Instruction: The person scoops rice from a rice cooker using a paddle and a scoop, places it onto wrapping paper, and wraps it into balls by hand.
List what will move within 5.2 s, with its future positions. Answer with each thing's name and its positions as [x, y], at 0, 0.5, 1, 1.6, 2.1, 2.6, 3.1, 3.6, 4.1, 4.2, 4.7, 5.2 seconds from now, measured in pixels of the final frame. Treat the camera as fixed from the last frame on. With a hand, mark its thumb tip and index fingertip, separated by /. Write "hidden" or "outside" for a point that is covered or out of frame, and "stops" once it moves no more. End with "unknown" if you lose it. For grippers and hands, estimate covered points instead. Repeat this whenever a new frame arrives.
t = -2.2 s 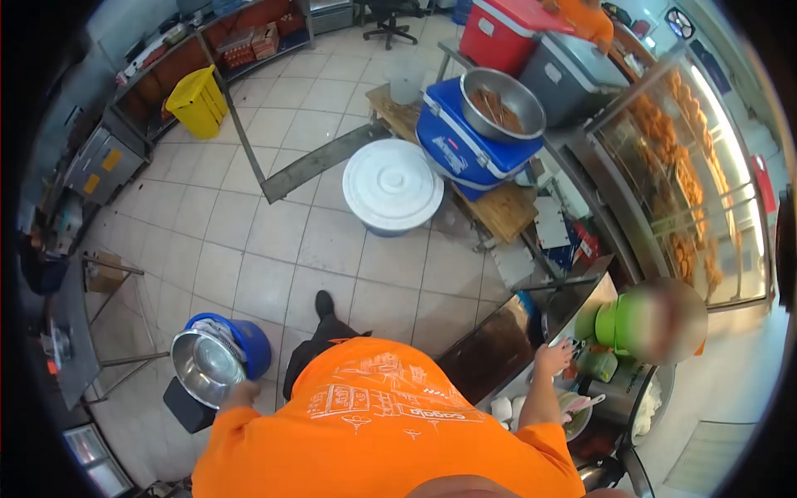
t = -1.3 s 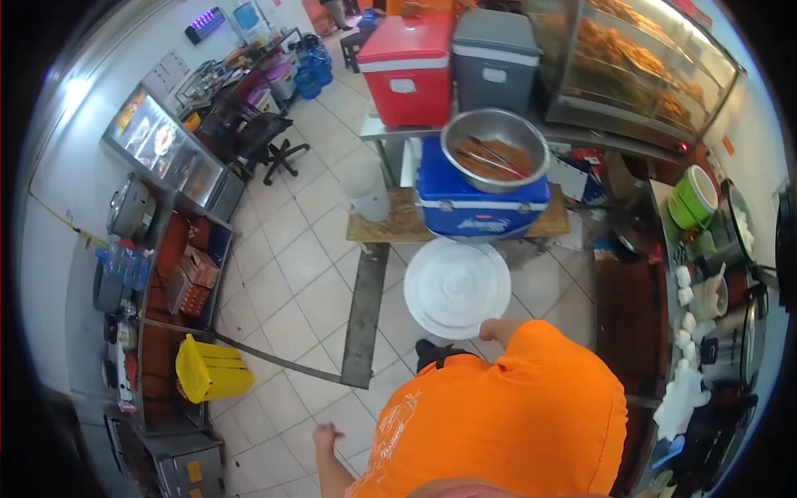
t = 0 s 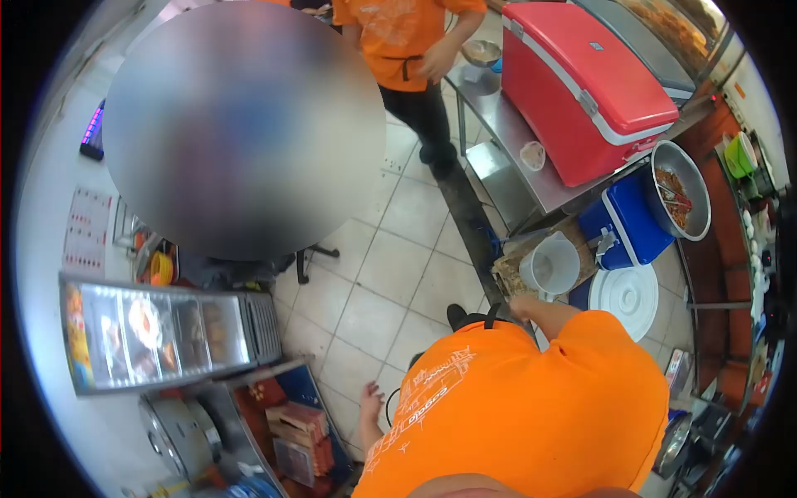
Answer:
left hand: [372, 389]/[370, 382] [310, 271]/[312, 266] [331, 212]/[334, 213] [445, 128]/[452, 128] [382, 186]/[384, 196] [421, 291]/[423, 285] [510, 314]/[504, 309] [640, 312]/[635, 309] [580, 361]/[575, 358] [589, 357]/[582, 354] [738, 244]/[736, 240] [753, 178]/[752, 178]
right hand: [515, 316]/[509, 307] [392, 72]/[393, 34] [393, 28]/[408, 4] [437, 32]/[426, 17] [433, 368]/[439, 368] [449, 454]/[449, 449] [441, 450]/[438, 450] [539, 454]/[537, 450] [655, 438]/[653, 438] [677, 427]/[674, 427] [714, 366]/[718, 367] [749, 336]/[750, 339]

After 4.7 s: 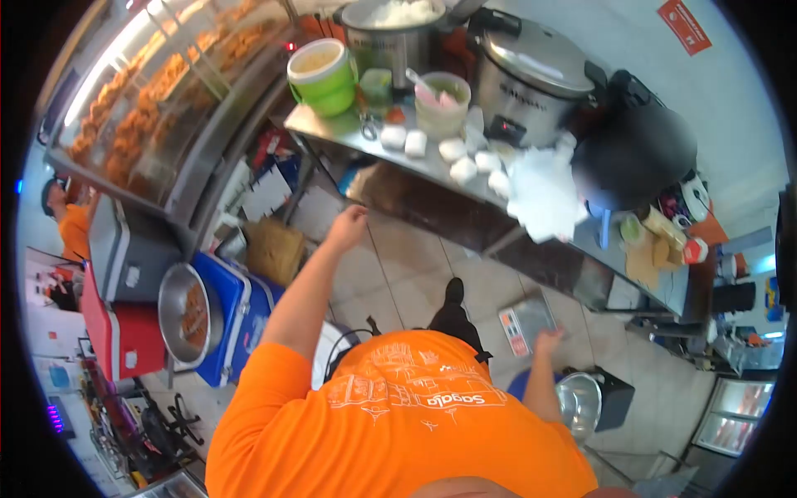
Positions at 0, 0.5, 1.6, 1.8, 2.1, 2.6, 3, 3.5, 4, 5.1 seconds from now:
blue plastic rice scoop: [601, 214] [599, 216] outside outside [389, 2] [372, 13] [357, 18] [359, 28] outside outside
white rice paddle: hidden hidden hidden hidden hidden [331, 15] [332, 18] [337, 18] outside outside
left hand: [362, 219]/[362, 212] [326, 92]/[331, 91] [366, 30]/[361, 32] [365, 32]/[363, 33] [350, 20]/[348, 20] [317, 25]/[322, 28] [328, 25]/[334, 27] [333, 28]/[336, 30] outside/[336, 8] outside/[366, 6]
right hand: [543, 330]/[555, 322] [597, 236]/[607, 234] [410, 0]/outside [406, 1]/outside [402, 5]/[406, 6] [389, 15]/[389, 19] [375, 17]/[375, 21] [373, 28]/[372, 31] outside [388, 1]/[394, 4]

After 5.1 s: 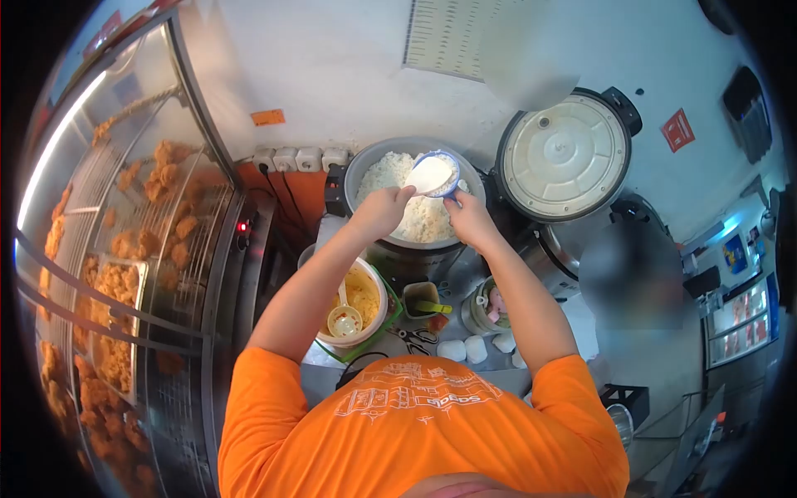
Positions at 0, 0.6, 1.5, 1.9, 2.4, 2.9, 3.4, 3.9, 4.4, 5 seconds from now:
blue plastic rice scoop: [445, 177] [574, 311] [596, 316] [612, 313] stops
molded ball of rice: [438, 169] [575, 307] [570, 325] [570, 325] [570, 325] [570, 325] [570, 325] [570, 325] [570, 325] [575, 331]
left hand: [410, 188]/[404, 201] [396, 195]/[389, 182] [579, 359]/[577, 354] [569, 359]/[568, 353] [577, 361]/[576, 351] [578, 350]/[576, 350] [580, 347]/[577, 345] [586, 364]/[585, 360] [564, 338]/[556, 344] [564, 326]/[564, 317]
right hand: [447, 199]/[446, 196] [574, 330]/[569, 327] [601, 333]/[608, 320] [603, 337]/[607, 321] [593, 355]/[590, 349] [590, 349]/[588, 343] [592, 342]/[589, 339] [606, 348]/[604, 346] [582, 326]/[583, 324] [580, 316]/[576, 310]

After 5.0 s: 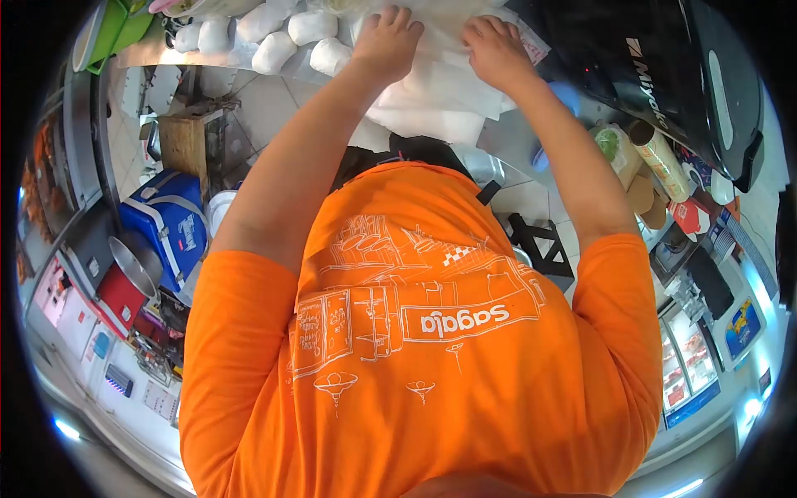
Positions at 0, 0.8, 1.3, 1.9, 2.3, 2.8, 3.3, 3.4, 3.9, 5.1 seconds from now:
blue plastic rice scoop: [564, 101] [564, 101] [564, 101] [564, 101] [564, 101] [564, 101] [563, 114] [580, 122] [409, 27] hidden
white wrapping paper sheet: [436, 65] [441, 92] [442, 88] [482, 94] [476, 83] [260, 51] [232, 46] [169, 43] [169, 43] hidden
molded ball of rice: [436, 64] [435, 88] [438, 84] [476, 90] [471, 78] [262, 50] [233, 46] [169, 43] [169, 43] hidden
left hand: [406, 38]/[415, 22] [401, 108]/[408, 91] [407, 83]/[402, 74] [480, 99]/[454, 77] [462, 69]/[472, 76] [293, 48]/[260, 45] [248, 44]/[224, 46] [193, 41]/[187, 37] unknown
right hand: [472, 47]/[462, 28] [466, 115]/[467, 101] [460, 100]/[464, 86] [453, 126]/[463, 109] [466, 101]/[475, 74] [437, 94]/[446, 60] [554, 143]/[577, 137] [565, 151]/[586, 150] [353, 46]/[369, 48] unknown

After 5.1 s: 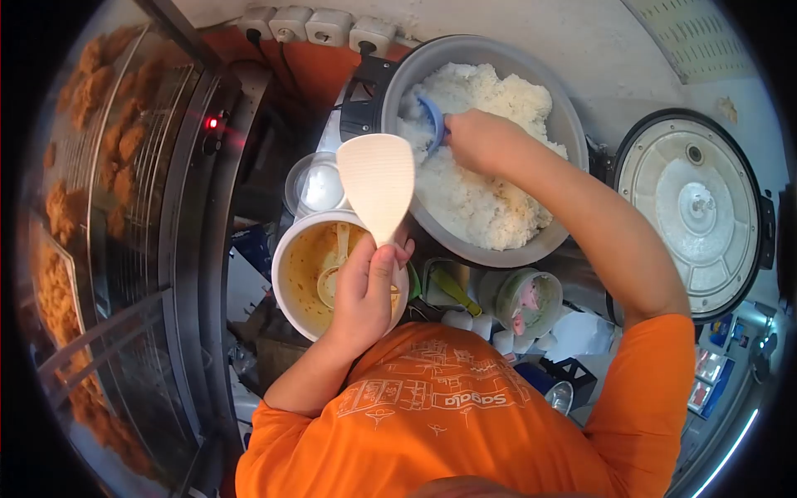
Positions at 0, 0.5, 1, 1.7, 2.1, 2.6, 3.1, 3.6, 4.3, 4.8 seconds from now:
blue plastic rice scoop: [431, 124] [474, 87] [438, 146] [526, 189] [556, 188] [573, 189] [581, 362] [578, 328] [614, 331] [614, 331]
white rice paddle: [376, 184] [372, 193] [373, 191] [480, 205] [556, 201] [498, 150] [600, 329] hidden hidden hidden
molded ball of rice: hidden hidden hidden [519, 176] [552, 167] [574, 180] [585, 355] [594, 349] [603, 344] [603, 344]
left hand: [391, 250]/[406, 255] [375, 250]/[398, 259] [367, 237]/[391, 251] [429, 252]/[426, 263] [526, 220]/[485, 232] [502, 148]/[474, 142] [587, 341]/[590, 333] [571, 359]/[570, 356] [567, 346]/[563, 344] [566, 357]/[567, 354]
right hand: [455, 143]/[452, 137] [504, 110]/[492, 104] [481, 158]/[453, 142] [544, 228]/[527, 217] [550, 237]/[545, 212] [570, 245]/[568, 210] [582, 380]/[572, 376] [573, 345]/[584, 334] [578, 359]/[585, 345] [586, 353]/[587, 349]

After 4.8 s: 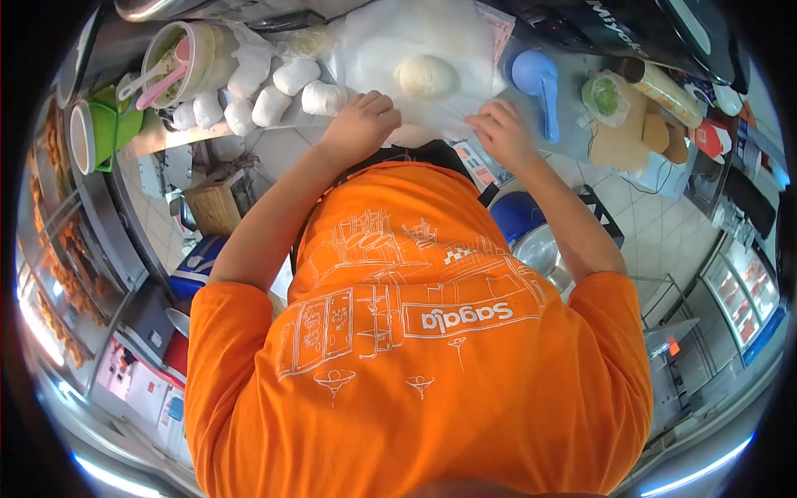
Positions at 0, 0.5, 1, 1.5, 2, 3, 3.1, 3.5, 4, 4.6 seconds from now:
white wrapping paper sheet: [421, 75] [424, 77] [425, 72] [423, 54] [419, 89] [423, 87] [422, 86] [423, 77] [425, 83] [449, 81]
molded ball of rice: [425, 77] [425, 77] hidden hidden hidden [422, 84] [422, 84] [424, 80] [427, 81] [455, 82]
left hand: [390, 125]/[391, 119] [397, 68]/[385, 77] [387, 63]/[381, 45] [388, 43]/[395, 30] [386, 97]/[394, 92] [390, 106]/[392, 94] [390, 109]/[392, 95] [394, 74]/[391, 57] [393, 96]/[397, 82] [454, 77]/[430, 76]
right hand: [477, 127]/[472, 117] [459, 72]/[464, 78] [462, 72]/[467, 59] [458, 48]/[453, 31] [454, 104]/[450, 89] [459, 109]/[454, 99] [459, 114]/[455, 104] [453, 67]/[455, 56] [443, 119]/[451, 94] [446, 124]/[449, 104]

